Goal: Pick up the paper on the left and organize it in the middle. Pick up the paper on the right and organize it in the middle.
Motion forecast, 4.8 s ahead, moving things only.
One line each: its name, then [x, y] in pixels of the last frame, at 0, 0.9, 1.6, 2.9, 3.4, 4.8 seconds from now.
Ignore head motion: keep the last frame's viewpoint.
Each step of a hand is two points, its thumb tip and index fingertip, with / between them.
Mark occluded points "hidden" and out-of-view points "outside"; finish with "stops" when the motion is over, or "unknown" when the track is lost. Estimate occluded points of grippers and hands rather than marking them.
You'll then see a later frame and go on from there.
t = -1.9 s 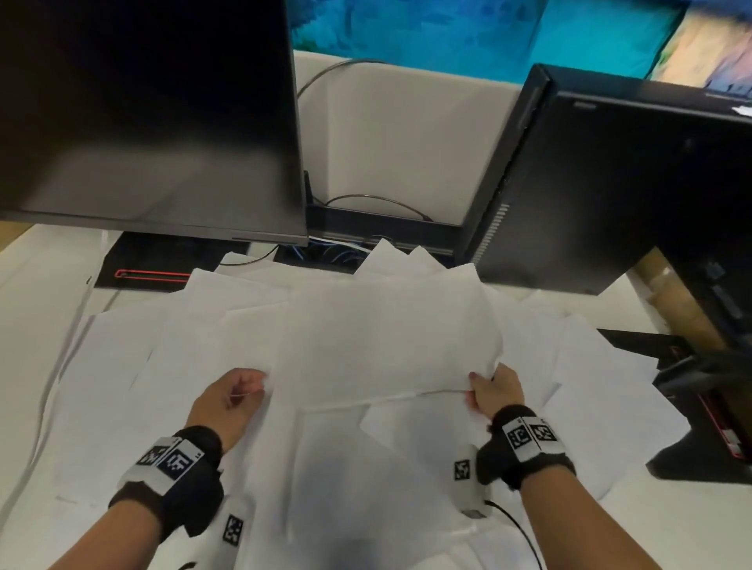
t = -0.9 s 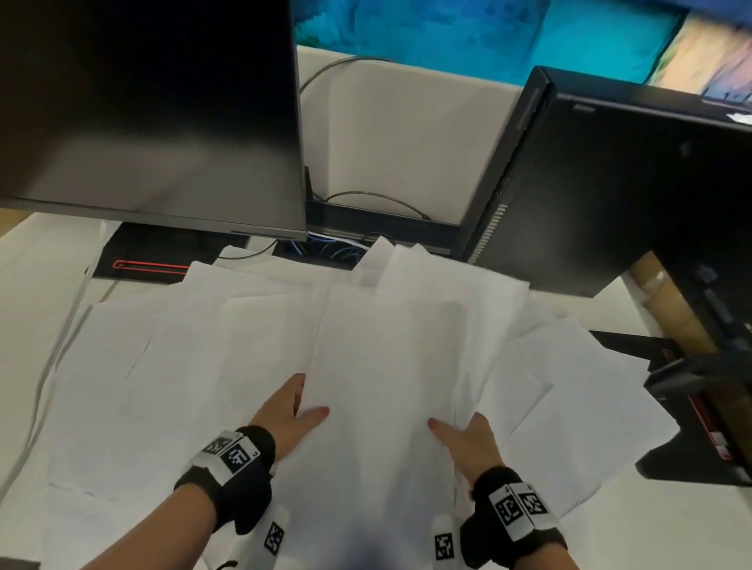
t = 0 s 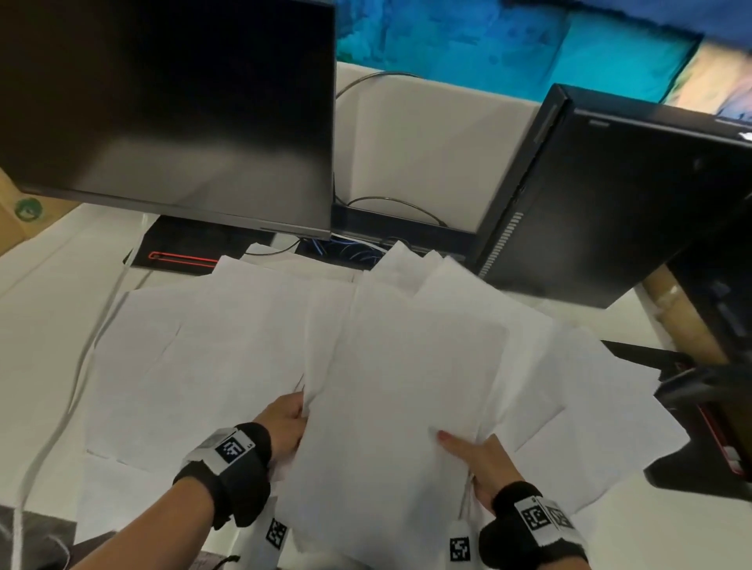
stack of white paper sheets: [394, 417] [419, 410] [414, 412] [419, 410] [407, 394] [309, 395]
bunch of loose white sheets: [200, 364] [230, 370] [226, 371] [267, 287] [380, 348] hidden
left hand: [332, 421]/[335, 416] [204, 380]/[165, 361] [175, 391]/[161, 394] [219, 300]/[239, 305] [323, 360]/[325, 348] [253, 400]/[234, 413]
right hand: [439, 440]/[436, 425] [453, 426]/[464, 436] [448, 435]/[460, 436] [449, 429]/[461, 433] [458, 442]/[460, 440] [496, 440]/[534, 426]

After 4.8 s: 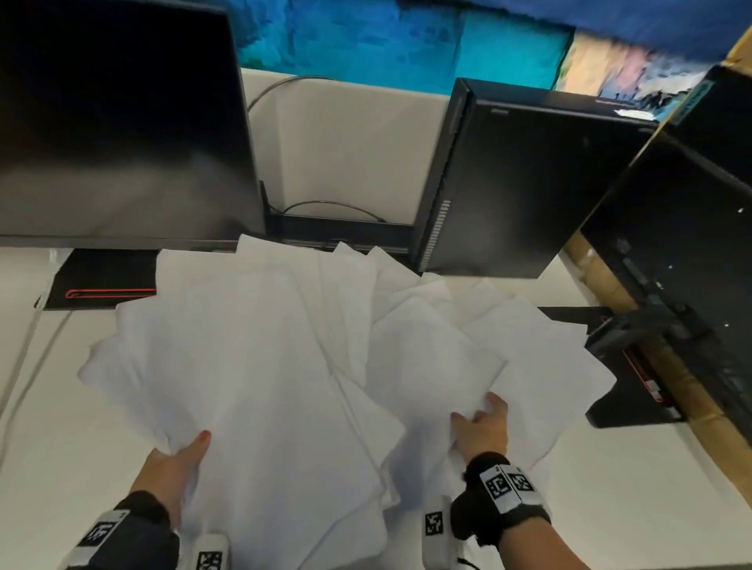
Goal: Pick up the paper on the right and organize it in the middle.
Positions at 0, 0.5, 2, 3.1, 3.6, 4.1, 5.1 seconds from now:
stack of white paper sheets: [270, 411] [267, 415] [277, 417] [348, 396] [355, 392] [345, 405] [312, 400]
bunch of loose white sheets: [529, 370] [525, 367] [467, 343] [447, 338] hidden hidden hidden
left hand: [210, 428]/[191, 447] [216, 447]/[212, 456] [226, 432]/[203, 452] [244, 409]/[219, 424] [233, 362]/[262, 368] [281, 449]/[284, 403] [242, 421]/[231, 410]
right hand: [457, 416]/[489, 396] [509, 375]/[568, 380] [439, 389]/[446, 389] [450, 379]/[455, 377] [421, 392]/[422, 371] [403, 422]/[394, 388] [438, 372]/[448, 362]

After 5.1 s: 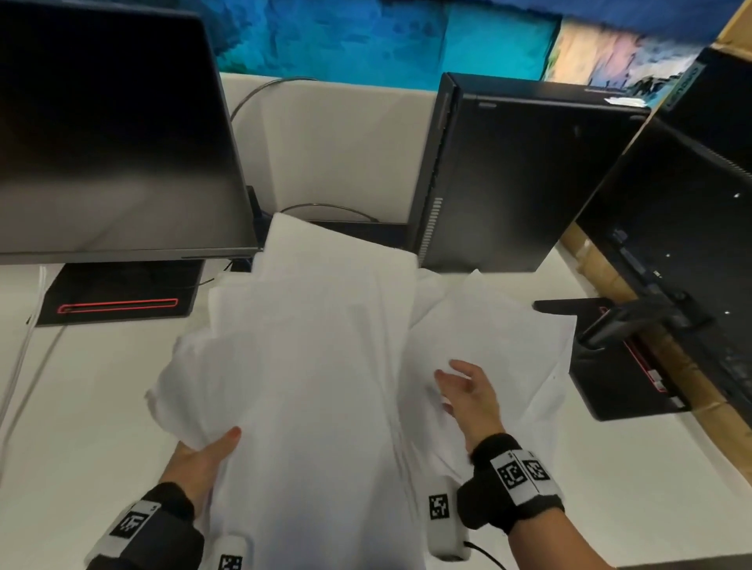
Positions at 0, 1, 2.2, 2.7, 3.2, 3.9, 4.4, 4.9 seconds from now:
stack of white paper sheets: [311, 405] [310, 413] [298, 416] [355, 396] [357, 400] [341, 416] [346, 408] [340, 394]
fan of loose white sheets: [488, 353] [474, 343] [525, 316] [449, 345] hidden hidden hidden hidden
left hand: [240, 431]/[230, 420] [238, 434]/[225, 432] [233, 423]/[215, 427] [234, 399]/[224, 399] [227, 393]/[223, 405] [244, 407]/[237, 413] [270, 451]/[261, 409] [268, 460]/[275, 408]
right hand: [436, 373]/[447, 362] [476, 392]/[488, 393] [529, 377]/[546, 377] [501, 368]/[502, 354] [482, 366]/[489, 350] [419, 423]/[420, 413] [413, 425]/[415, 413] [405, 411]/[418, 376]

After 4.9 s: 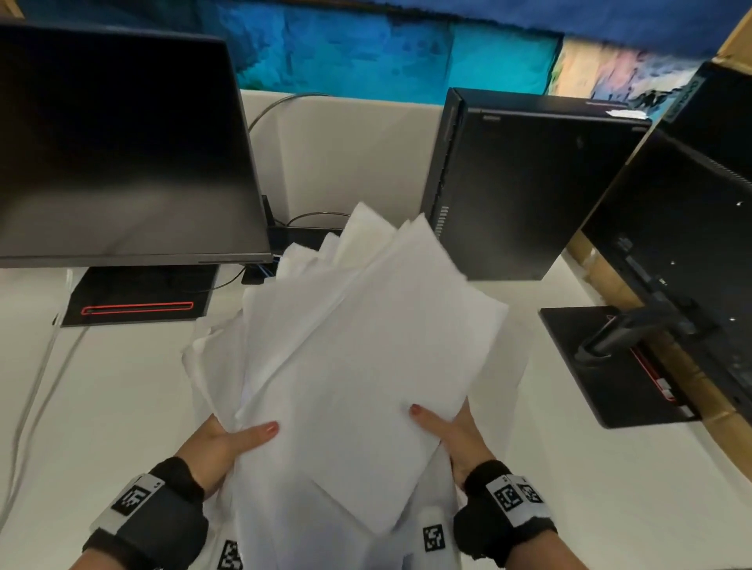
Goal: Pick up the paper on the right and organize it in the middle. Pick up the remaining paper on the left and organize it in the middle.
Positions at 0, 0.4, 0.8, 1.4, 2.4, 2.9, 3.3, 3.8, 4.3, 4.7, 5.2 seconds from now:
stack of white paper sheets: [347, 394] [353, 398] [361, 397] [452, 376] [442, 388] [432, 395] [440, 388] [451, 398] [388, 383] [373, 378] [379, 394]
bunch of loose white sheets: hidden hidden hidden [273, 369] [321, 335] [316, 316] [285, 224] [337, 302] [341, 373] hidden hidden
left hand: [278, 452]/[285, 406] [278, 413]/[280, 389] [308, 431]/[289, 401] [224, 406]/[177, 395] [317, 378]/[286, 360] [262, 354]/[261, 351] [189, 271]/[199, 269] [263, 350]/[272, 342] [305, 395]/[296, 394] [288, 393]/[292, 385] [301, 380]/[294, 365]
right hand: [410, 410]/[424, 379] [408, 443]/[401, 402] [416, 444]/[405, 409] [471, 411]/[472, 417] [465, 419]/[470, 412] [457, 429]/[464, 417] [458, 426]/[463, 418] [461, 436]/[463, 418] [452, 456]/[449, 435] [448, 441]/[440, 435] [452, 444]/[447, 443]

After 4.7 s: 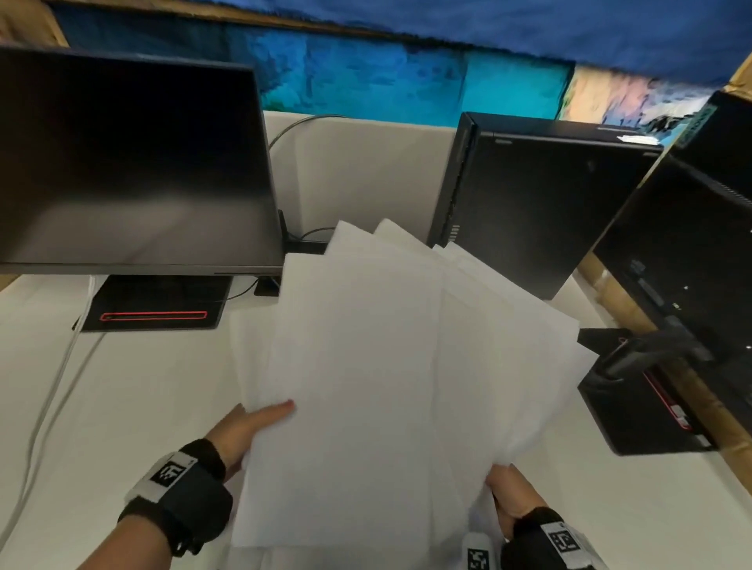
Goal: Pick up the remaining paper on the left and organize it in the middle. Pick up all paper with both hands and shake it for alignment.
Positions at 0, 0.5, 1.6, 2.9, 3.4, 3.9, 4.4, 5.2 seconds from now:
stack of white paper sheets: [382, 394] [387, 411] [374, 404] [364, 397] [336, 410] [282, 417] [315, 416] [342, 375]
left hand: [298, 406]/[301, 398] [311, 393]/[303, 378] [295, 414]/[301, 375] [294, 434]/[297, 399] [271, 429]/[264, 415] [235, 447]/[218, 450] [257, 436]/[244, 433] [284, 400]/[270, 374]
right hand: [455, 462]/[447, 455] [459, 465]/[454, 463] [442, 499]/[420, 458] [407, 444]/[409, 428] [413, 421]/[421, 405] [442, 431]/[495, 386] [399, 399]/[402, 416] [405, 423]/[405, 392]

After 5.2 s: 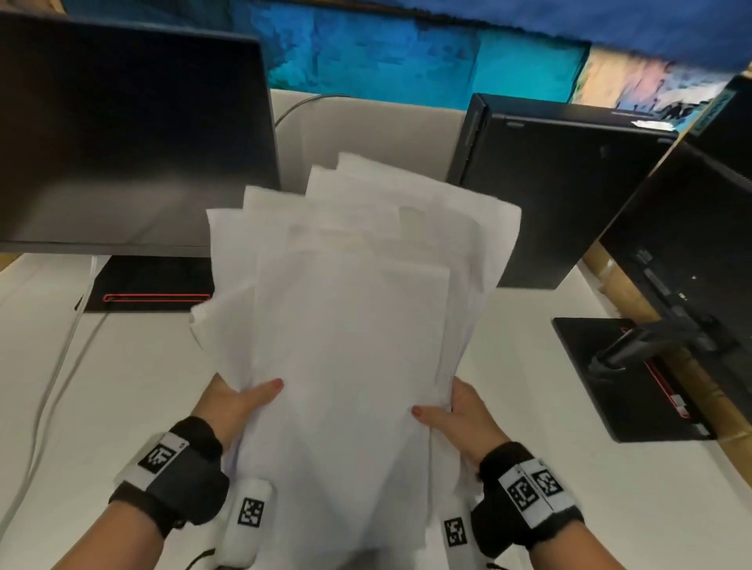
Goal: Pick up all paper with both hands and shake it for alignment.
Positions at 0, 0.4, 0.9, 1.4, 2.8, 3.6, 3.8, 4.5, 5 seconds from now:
stack of white paper sheets: [347, 358] [389, 223] [389, 277] [389, 249] [378, 289] [388, 285] [389, 299] [393, 307] [394, 291]
left hand: [290, 382]/[275, 357] [306, 306]/[290, 280] [310, 343]/[300, 294] [304, 299]/[285, 266] [297, 341]/[292, 275] [326, 312]/[294, 268] [310, 342]/[302, 251] [321, 355]/[317, 269] [329, 340]/[304, 271]
right hand: [409, 407]/[409, 376] [452, 314]/[463, 289] [463, 342]/[457, 307] [449, 319]/[460, 286] [458, 330]/[458, 292] [451, 318]/[471, 276] [486, 334]/[471, 280] [459, 335]/[457, 281] [444, 337]/[458, 306]

